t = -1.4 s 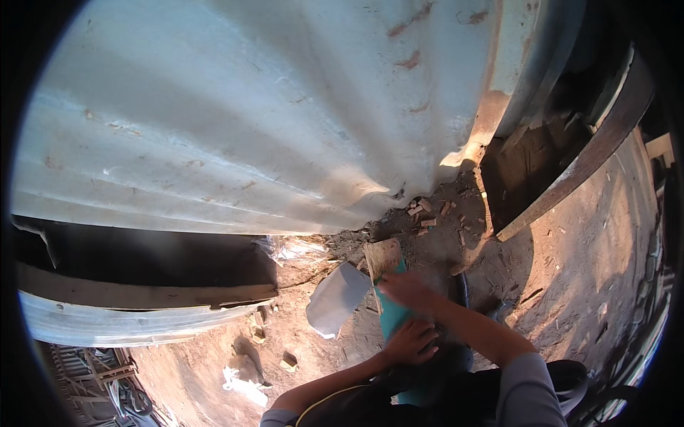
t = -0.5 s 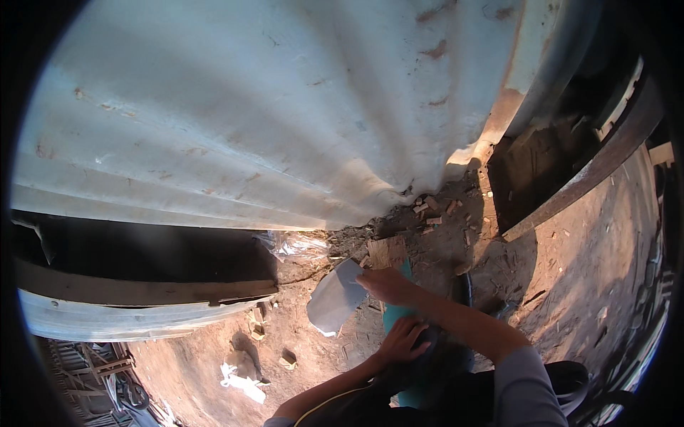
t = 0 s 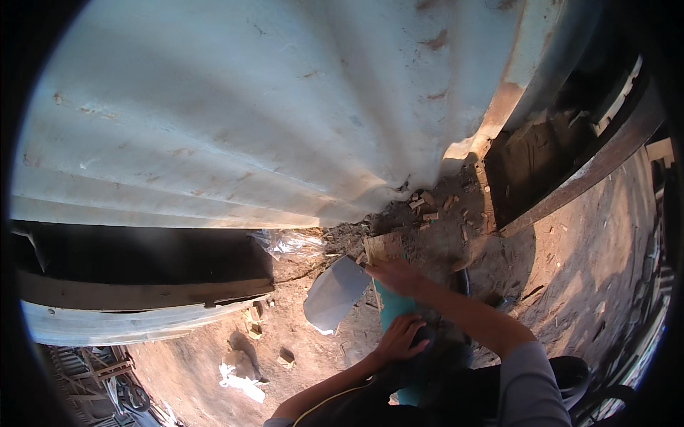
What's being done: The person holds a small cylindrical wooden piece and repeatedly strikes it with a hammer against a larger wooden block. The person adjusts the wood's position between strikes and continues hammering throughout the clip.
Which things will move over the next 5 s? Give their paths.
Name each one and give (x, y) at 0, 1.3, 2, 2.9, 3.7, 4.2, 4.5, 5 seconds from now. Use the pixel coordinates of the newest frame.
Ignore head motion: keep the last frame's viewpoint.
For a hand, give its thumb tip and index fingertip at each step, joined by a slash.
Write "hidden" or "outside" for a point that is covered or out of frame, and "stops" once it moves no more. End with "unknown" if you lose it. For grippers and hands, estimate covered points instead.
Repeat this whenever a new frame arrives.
chisel with round wooden handle: (462, 283) (462, 283) (462, 283) (462, 283) (466, 292) (457, 268) (406, 249) (373, 248)
left hand: (426, 340)/(423, 322) (424, 342)/(421, 322) (424, 340)/(422, 321) (390, 267)/(392, 254) (391, 261)/(389, 258) (377, 262)/(365, 248) (407, 272)/(400, 248) (386, 244)/(376, 241)
right hand: (378, 267)/(375, 259) (396, 276)/(394, 269) (406, 251)/(402, 238) (421, 248)/(423, 239) (455, 271)/(468, 260) (442, 277)/(451, 250) (393, 268)/(397, 223) (513, 314)/(517, 297)

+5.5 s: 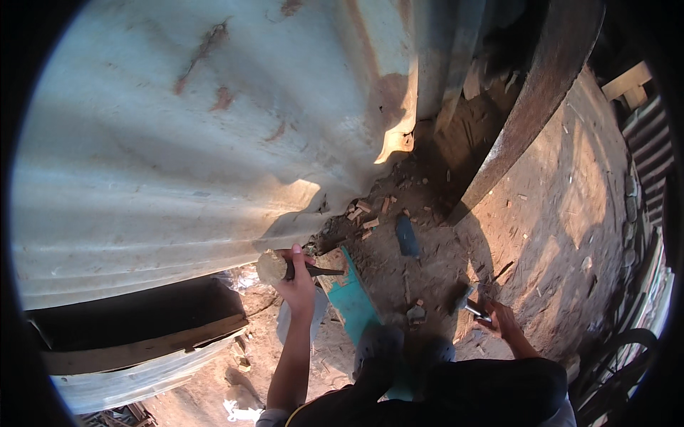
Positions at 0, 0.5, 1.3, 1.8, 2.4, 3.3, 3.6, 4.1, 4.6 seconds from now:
chisel with round wooden handle: (297, 269) (293, 268) (299, 257) (341, 220) (381, 257) (417, 288) stops
ball-peen hammer: (474, 307) (473, 305) outside (281, 373) (227, 347) (485, 356) (507, 357) (486, 341) (526, 324)
left hand: (297, 247)/(292, 251) (300, 247)/(291, 251) (317, 237)/(317, 247) (365, 219)/(360, 208) (408, 268)/(405, 248) (428, 295)/(422, 277) stops
right hand: (476, 321)/(487, 307) (478, 313)/(485, 310) (482, 287)/(476, 272) (432, 250)/(434, 247) (453, 227)/(447, 233) (482, 337)/(479, 340) (494, 332)/(486, 335) (479, 327)/(473, 335) (523, 318)/(510, 325)

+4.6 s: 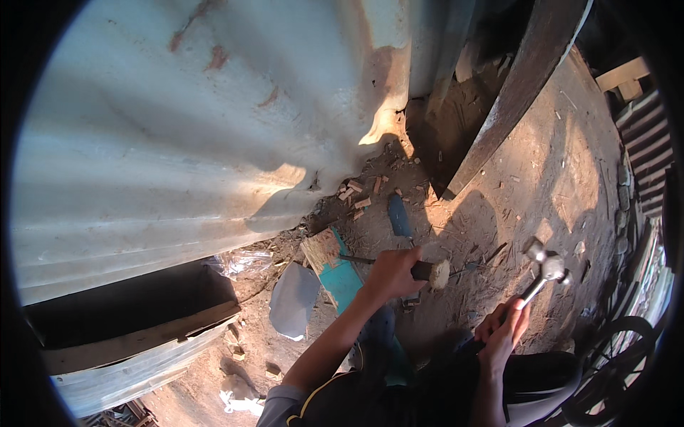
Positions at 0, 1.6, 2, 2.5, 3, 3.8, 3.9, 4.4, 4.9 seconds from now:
chisel with round wooden handle: (411, 269) (409, 264) (409, 264) (408, 295) (391, 300) (370, 330) (356, 334) (331, 341) (331, 340)
ball-peen hammer: (533, 288) (488, 290) (476, 287) (515, 283) (505, 286) (411, 310) hidden hidden hidden
left hand: (422, 279)/(415, 261) (419, 272)/(411, 255) (420, 272)/(414, 254) (408, 304)/(409, 300) (390, 312)/(394, 306) (380, 333)/(377, 321) (368, 332)/(363, 320) (347, 340)/(340, 332) (349, 339)/(340, 330)
right hand: (520, 300)/(506, 307) (491, 301)/(482, 311) (469, 301)/(467, 303) (508, 294)/(498, 306) (499, 294)/(490, 306) (412, 296)/(420, 291) (374, 276)/(382, 266) (334, 256)/(338, 256) (336, 268)/(340, 263)

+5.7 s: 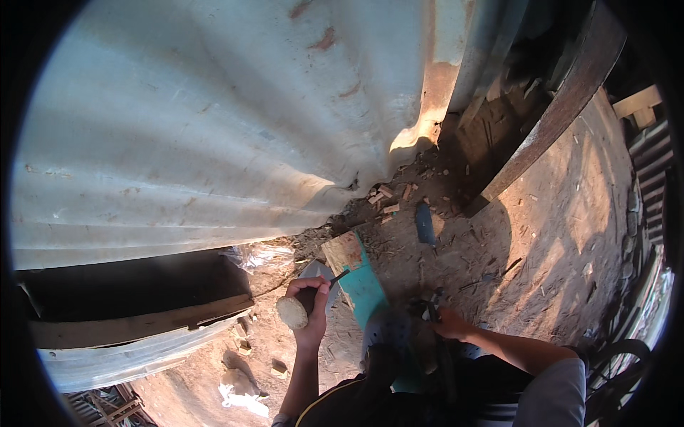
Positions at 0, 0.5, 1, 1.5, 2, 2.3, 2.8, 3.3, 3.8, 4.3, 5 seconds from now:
chisel with round wooden handle: (307, 299) (327, 273) (319, 271) (335, 300) (370, 306) (372, 308) (378, 299) (384, 305) stops
ball-peen hammer: (432, 315) (452, 279) (445, 248) (445, 278) (453, 339) (458, 326) (477, 307) (486, 347) (485, 332) stops
left hand: (326, 289)/(312, 284) (356, 267)/(325, 258) (337, 263)/(326, 259) (364, 296)/(349, 290) (400, 326)/(382, 305) (393, 313)/(376, 296) (401, 321)/(395, 313) (402, 326)/(399, 319) (405, 327)/(405, 317) (400, 327)/(402, 314) (407, 334)/(410, 323)
right hand: (426, 324)/(427, 319) (440, 278)/(443, 275) (444, 263)/(449, 250) (443, 293)/(445, 279) (433, 370)/(435, 352) (427, 357)/(433, 338) (445, 355)/(446, 334) (450, 396)/(456, 375) (456, 375)/(462, 364) stops

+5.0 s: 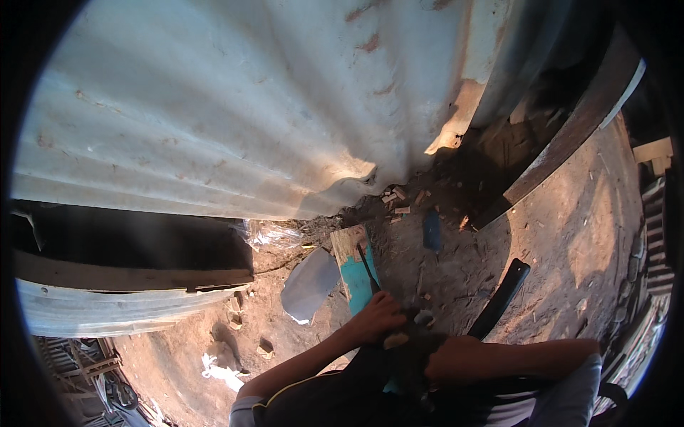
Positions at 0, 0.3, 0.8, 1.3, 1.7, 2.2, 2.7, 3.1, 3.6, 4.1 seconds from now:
ball-peen hammer: (469, 341) (469, 340) (465, 327) (467, 326) (469, 339) (465, 330) (465, 330) (468, 330) (460, 335) (474, 330)
right hand: (439, 378)/(443, 373) (432, 381)/(440, 373) (427, 364)/(434, 355) (432, 370)/(440, 359) (430, 380)/(438, 371) (429, 364)/(433, 355) (434, 363)/(439, 359) (435, 361)/(437, 357) (436, 368)/(436, 365) (436, 374)/(442, 363)

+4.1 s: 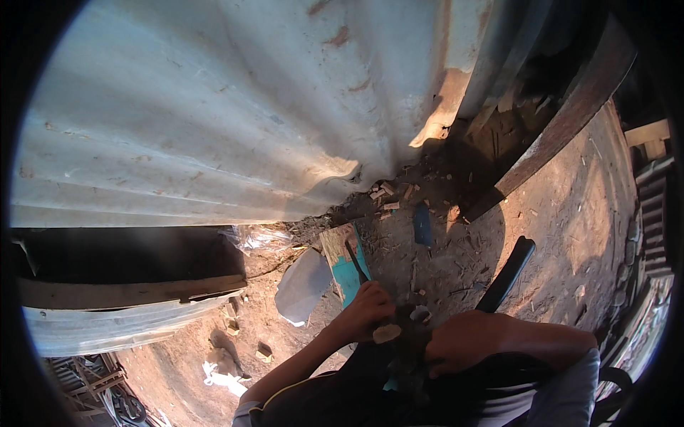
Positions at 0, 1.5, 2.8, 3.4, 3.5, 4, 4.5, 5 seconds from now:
chisel with round wooden handle: (370, 292) (376, 292) (383, 290) (382, 298) (383, 298) (388, 304) (386, 297) (375, 297)
ball-peen hammer: (470, 327) (474, 325) (472, 344) (475, 340) (468, 337) (476, 333) (482, 326) (476, 334)
left hand: (393, 331)/(389, 316) (397, 329)/(399, 311) (402, 316)/(400, 307) (401, 329)/(397, 320) (400, 329)/(396, 322) (400, 332)/(403, 328) (395, 334)/(407, 322) (394, 327)/(397, 308)
right hand: (435, 373)/(440, 361) (433, 366)/(441, 354) (426, 385)/(437, 364) (434, 377)/(444, 366) (436, 380)/(445, 369) (450, 369)/(447, 367) (455, 358)/(459, 350) (459, 352)/(457, 332)

